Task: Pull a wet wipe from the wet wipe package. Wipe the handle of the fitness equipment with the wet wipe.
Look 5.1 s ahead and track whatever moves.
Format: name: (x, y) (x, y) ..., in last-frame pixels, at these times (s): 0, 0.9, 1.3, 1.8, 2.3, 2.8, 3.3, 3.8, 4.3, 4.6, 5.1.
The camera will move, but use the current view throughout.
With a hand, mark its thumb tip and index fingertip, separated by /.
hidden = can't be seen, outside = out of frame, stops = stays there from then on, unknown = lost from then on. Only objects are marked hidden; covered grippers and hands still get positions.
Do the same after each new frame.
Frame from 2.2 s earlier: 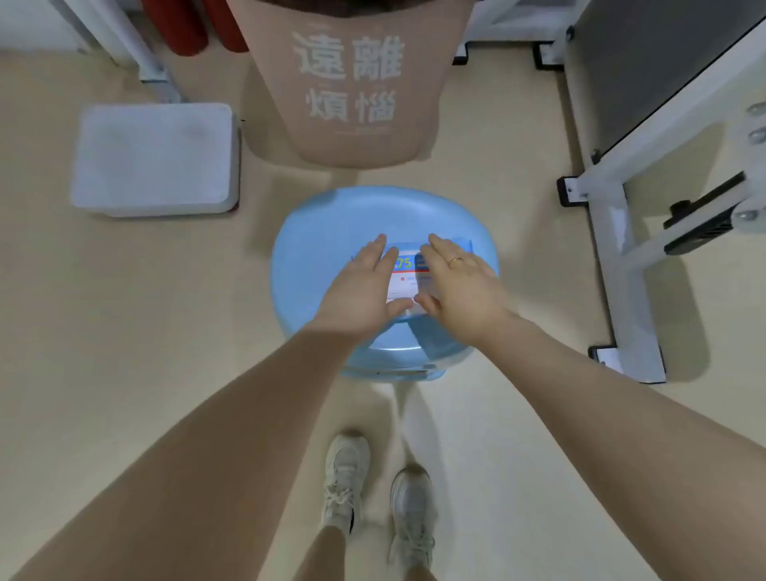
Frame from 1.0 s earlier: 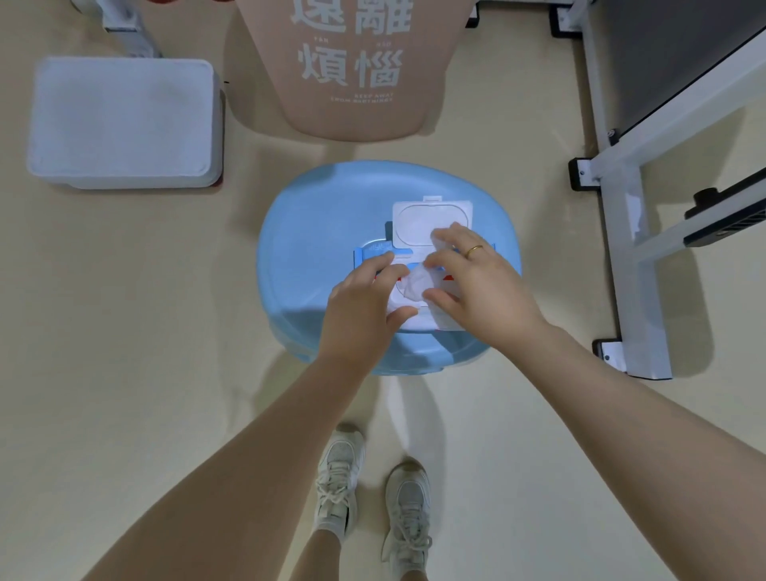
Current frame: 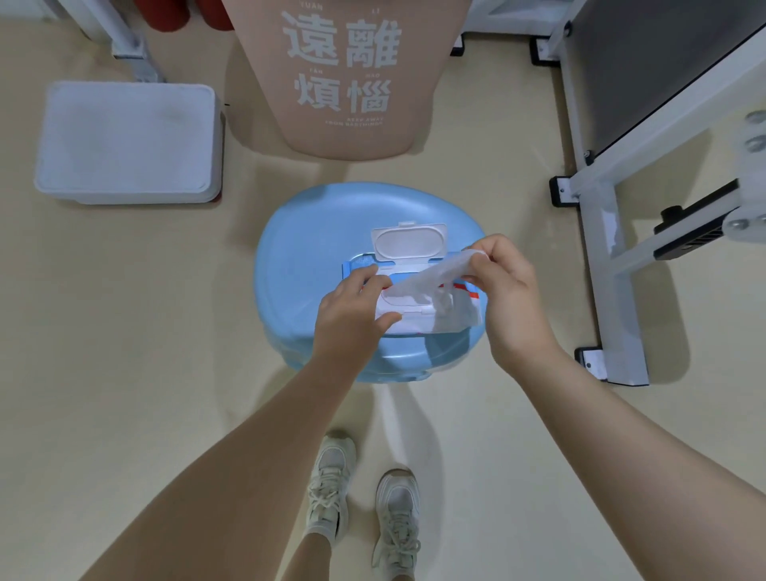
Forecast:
white wet wipe: (437, 274) (516, 271) (498, 282) outside hidden hidden hidden hidden hidden hidden hidden
left hand: (393, 319)/(383, 288) (404, 273)/(381, 201) (393, 306)/(408, 283) (720, 379)/outside unknown
right hand: (468, 258)/(470, 271) (566, 231)/(555, 229) (528, 232)/(506, 243) outside unknown

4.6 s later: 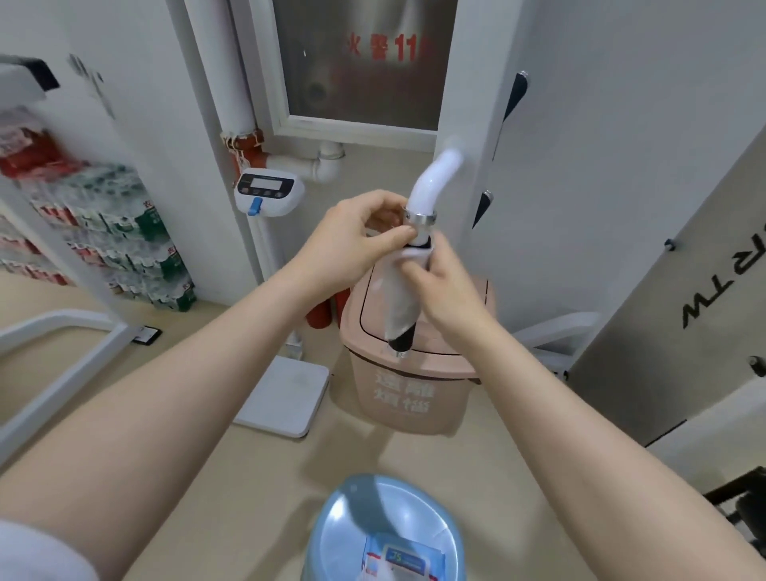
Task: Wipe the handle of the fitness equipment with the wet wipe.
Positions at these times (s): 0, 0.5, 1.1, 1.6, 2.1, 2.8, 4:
white wet wipe: (401, 294) (399, 328) (399, 285) (396, 292) (399, 325) (405, 289) (415, 336)
left hand: (411, 229)/(418, 208) (412, 228)/(419, 206) (413, 234)/(420, 211) (414, 229)/(418, 207) (413, 305)/(414, 265) (387, 272)/(396, 270) (427, 336)/(421, 315)
right hand: (392, 254)/(394, 234) (382, 311)/(384, 293) (394, 250)/(403, 235) (391, 258)/(409, 245) (386, 307)/(425, 284) (399, 272)/(425, 269) (423, 220)/(428, 207)

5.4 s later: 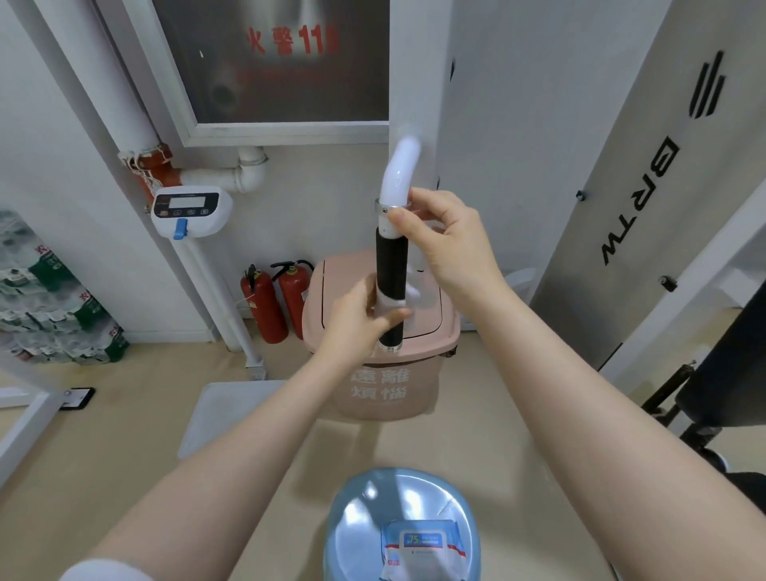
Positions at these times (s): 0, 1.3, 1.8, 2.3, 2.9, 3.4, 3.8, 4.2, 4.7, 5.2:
white wet wipe: (394, 302) (397, 323) (362, 336) (362, 335) (460, 278) (442, 182) (408, 193) (383, 184) (399, 163) (405, 183)
left hand: (414, 306)/(403, 280) (411, 304)/(394, 282) (382, 237)/(365, 202) (376, 235)/(351, 197) (425, 241)/(444, 198) (425, 196)/(441, 135) (377, 199)/(392, 118) (367, 200)/(375, 113) (370, 203)/(379, 115) (394, 207)/(406, 119)
right hand: (392, 211)/(392, 195) (390, 338)/(401, 313) (358, 317)/(354, 301) (355, 333)/(351, 316) (466, 262)/(466, 261) (426, 214)/(416, 220) (411, 231)/(384, 214) (383, 216)/(366, 208) (384, 177)/(380, 197) (392, 205)/(382, 223)

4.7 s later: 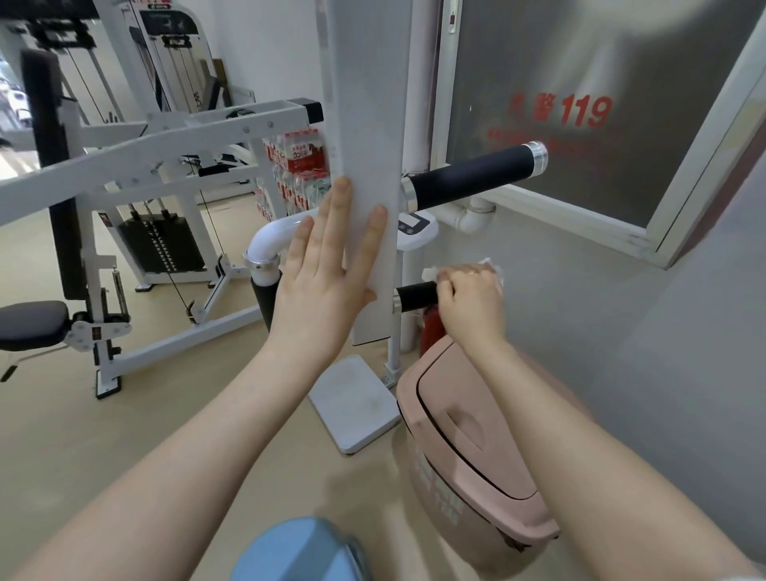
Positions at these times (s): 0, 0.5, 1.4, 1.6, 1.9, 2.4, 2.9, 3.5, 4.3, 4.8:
white wet wipe: (488, 271) (457, 295) (445, 295) (463, 283) (441, 303) (468, 292) (431, 305) (408, 296) (438, 279) (468, 287)
left hand: (362, 287)/(369, 204) (376, 306)/(381, 220) (378, 285)/(381, 204) (372, 301)/(377, 226) (372, 299)/(380, 230) (367, 295)/(376, 224) (372, 292)/(375, 222) (375, 289)/(374, 224) (376, 295)/(378, 229) (385, 304)/(384, 241)
right hand: (451, 275)/(443, 293) (408, 306)/(401, 317) (410, 316)/(405, 298) (456, 290)/(452, 275) (435, 318)/(433, 294) (474, 289)/(468, 277) (436, 320)/(420, 293) (422, 302)/(394, 290) (444, 288)/(429, 287) (475, 300)/(458, 296)

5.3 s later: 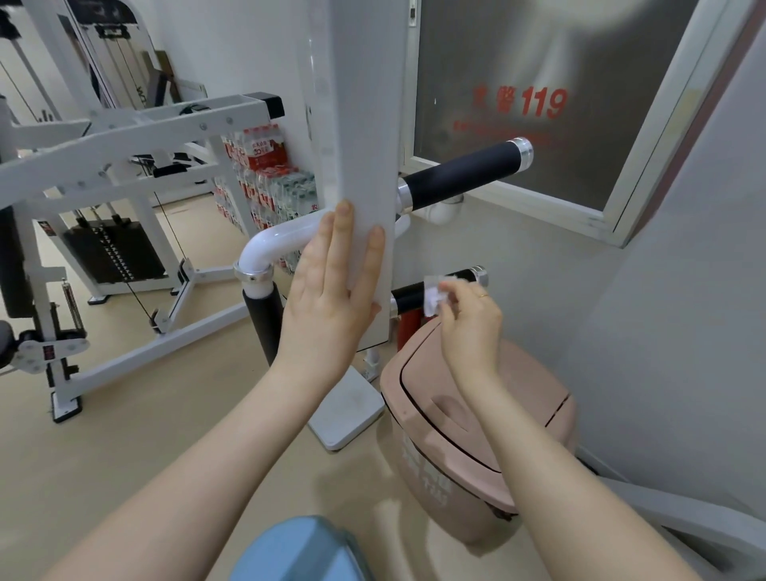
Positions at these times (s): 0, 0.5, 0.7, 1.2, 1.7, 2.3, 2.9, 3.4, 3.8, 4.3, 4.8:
white wet wipe: (436, 296) (405, 319) (425, 303) (393, 293) (446, 269) (475, 204) (477, 167) (479, 139) (494, 139) (521, 140) (430, 166)
left hand: (359, 287)/(368, 224) (364, 290)/(369, 226) (358, 284)/(365, 222) (367, 287)/(367, 224) (364, 295)/(366, 227) (370, 244)/(346, 162) (366, 226)/(335, 92) (362, 200)/(332, 98) (374, 152)/(319, 46) (368, 157)/(314, 56) (360, 157)/(308, 63)
right hand: (447, 303)/(437, 287) (399, 323)/(397, 311) (416, 307)/(416, 293) (401, 283)/(385, 281) (464, 270)/(449, 264) (503, 228)/(486, 201) (440, 216)/(400, 197) (513, 198)/(470, 150) (519, 196)/(480, 149) (521, 193)/(513, 139) (435, 228)/(415, 177)

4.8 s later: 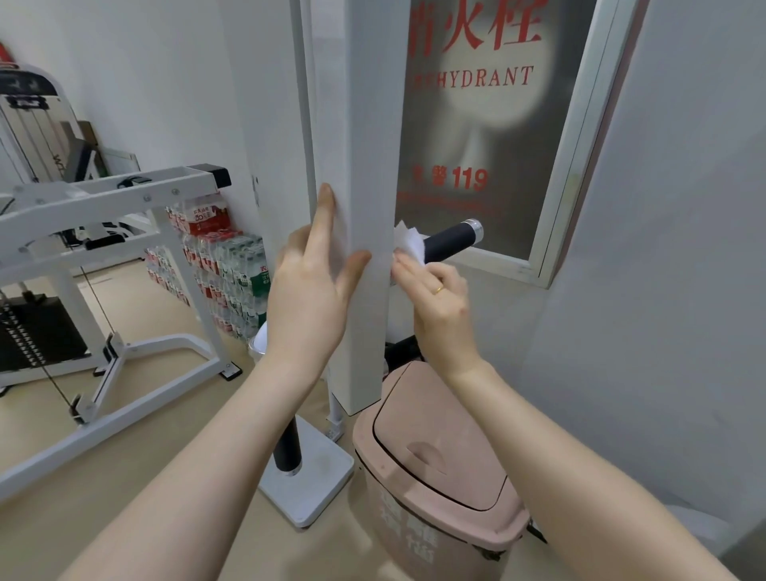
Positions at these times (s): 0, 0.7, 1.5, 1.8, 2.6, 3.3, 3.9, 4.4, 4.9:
white wet wipe: (408, 243) (475, 232) (405, 293) (415, 282) (437, 228) (437, 283) (452, 237) (402, 258) (416, 239)
right hand: (416, 290)/(398, 252) (479, 270)/(473, 231) (396, 300)/(389, 288) (428, 276)/(412, 275) (455, 220)/(438, 241) (430, 282)/(421, 268) (452, 232)/(438, 229) (417, 268)/(396, 259) (431, 232)/(408, 244)

